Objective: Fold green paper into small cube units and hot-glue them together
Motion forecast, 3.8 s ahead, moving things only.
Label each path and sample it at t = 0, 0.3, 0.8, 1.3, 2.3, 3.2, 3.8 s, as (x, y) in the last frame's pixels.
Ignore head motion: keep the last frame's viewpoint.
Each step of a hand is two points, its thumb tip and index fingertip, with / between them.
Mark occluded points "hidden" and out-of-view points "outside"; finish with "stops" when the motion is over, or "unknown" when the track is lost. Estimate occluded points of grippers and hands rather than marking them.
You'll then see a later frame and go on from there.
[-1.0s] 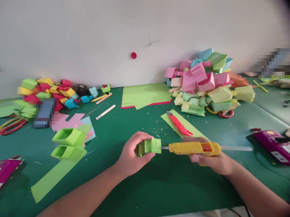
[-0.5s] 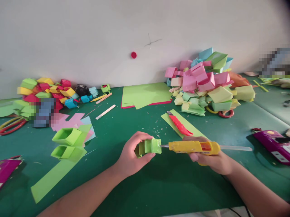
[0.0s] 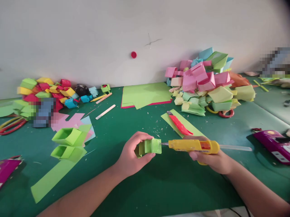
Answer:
yellow hot glue gun: (196, 146) (196, 145) (196, 144) (197, 147) (237, 134) (225, 147) (225, 147)
left hand: (154, 153)/(153, 140) (154, 153)/(153, 141) (155, 154)/(154, 141) (155, 153)/(153, 140) (154, 153)/(153, 141) (154, 156)/(146, 140) (152, 151)/(150, 143)
right hand: (190, 153)/(182, 143) (188, 152)/(184, 151) (188, 151)/(182, 145) (190, 155)/(184, 155) (221, 138)/(226, 136) (152, 170)/(150, 169) (153, 149)/(155, 165)

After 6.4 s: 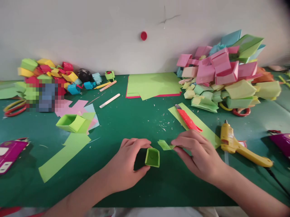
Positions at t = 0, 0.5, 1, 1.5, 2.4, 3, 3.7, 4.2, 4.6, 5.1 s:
accordion-folded green paper piece: (169, 145) (171, 151) (170, 147) (173, 150) (164, 150) (164, 148) (164, 146) stops
open green paper cube: (152, 157) (156, 154) (155, 153) (154, 152) (155, 150) (152, 152) (151, 149) stops
left hand: (145, 164)/(151, 145) (149, 161)/(155, 144) (152, 161)/(156, 155) (152, 159)/(157, 156) (150, 159)/(154, 156) (151, 159)/(152, 158) (153, 157)/(150, 154) (151, 156)/(149, 159) (150, 154)/(150, 157) (149, 153)/(150, 155)
right hand: (179, 146)/(169, 144) (173, 162)/(165, 164) (168, 164)/(165, 165) (181, 157)/(165, 154) (172, 160)/(166, 159) unknown

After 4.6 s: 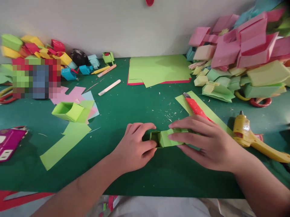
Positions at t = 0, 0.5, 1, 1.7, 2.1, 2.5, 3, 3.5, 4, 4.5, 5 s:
open green paper cube: (156, 139) (156, 139) (156, 139) (155, 142) (156, 144) (156, 144) (155, 145) (156, 146) (155, 145) (156, 145) (157, 148)
left hand: (154, 145)/(154, 149) (153, 144)/(153, 147) (152, 146)/(154, 145) (151, 145)/(157, 130) (152, 147)/(156, 145) (156, 149)/(156, 149) (157, 150)/(156, 151) (155, 150)/(158, 150) (154, 149)/(156, 147) (155, 149)/(158, 138) (156, 149)/(158, 144)
right hand: (181, 142)/(171, 140) (181, 143)/(170, 140) (181, 143)/(171, 140) (181, 146)/(171, 146) (181, 148)/(169, 147) (181, 147)/(171, 146) (179, 147)/(170, 146) (180, 146)/(171, 144) (180, 147)/(171, 144) (180, 146)/(170, 141) (169, 152)/(160, 148)

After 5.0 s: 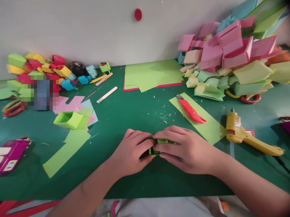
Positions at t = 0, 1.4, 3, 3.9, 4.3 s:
yellow hot glue gun: (244, 136) (244, 136) (244, 136) (249, 117) (204, 128)
accordion-folded green paper piece: (162, 143) (166, 142) (162, 146) (153, 127) (148, 128)
open green paper cube: (153, 149) (156, 143) (157, 136) (153, 142) (150, 144)
left hand: (152, 151)/(154, 146) (154, 148)/(162, 139) (164, 149)/(167, 144) (156, 133)/(156, 127) (155, 134)/(153, 129)
right hand: (164, 152)/(155, 149) (158, 152)/(161, 119) unknown

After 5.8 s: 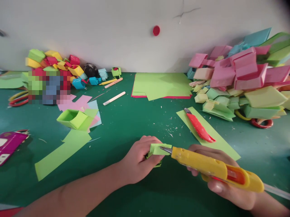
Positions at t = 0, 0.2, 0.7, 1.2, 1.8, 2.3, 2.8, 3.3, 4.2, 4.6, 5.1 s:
right hand: (218, 196)/(197, 178) (212, 189)/(197, 176) (209, 185)/(199, 179) (209, 187)/(201, 180) (209, 190)/(202, 182) (209, 188)/(206, 184) (212, 189)/(206, 182) (210, 189)/(209, 182) (210, 188)/(213, 182) (208, 184)/(214, 181) (214, 187)/(214, 183)

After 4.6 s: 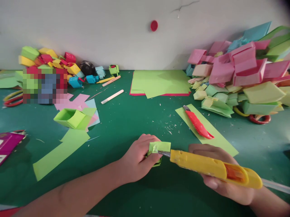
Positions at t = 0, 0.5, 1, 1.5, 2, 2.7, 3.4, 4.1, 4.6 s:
yellow hot glue gun: (216, 169) (217, 168) (217, 169) (217, 167) (218, 166) (218, 167) (218, 163) (216, 158) (215, 158)
left hand: (163, 150)/(164, 157) (163, 150)/(163, 157) (161, 151)/(164, 157) (161, 151)/(162, 157) (161, 152)/(163, 157) (163, 150)/(162, 158) (158, 148)/(164, 146) (159, 148)/(165, 153) (158, 148)/(165, 151)
right hand: (206, 180)/(212, 177) (212, 183)/(212, 179) (214, 185)/(196, 178) (212, 182)/(201, 177) (212, 181)/(208, 176) (213, 181)/(213, 177) (215, 180)/(197, 174) (210, 168)/(203, 172) (208, 168)/(204, 173)

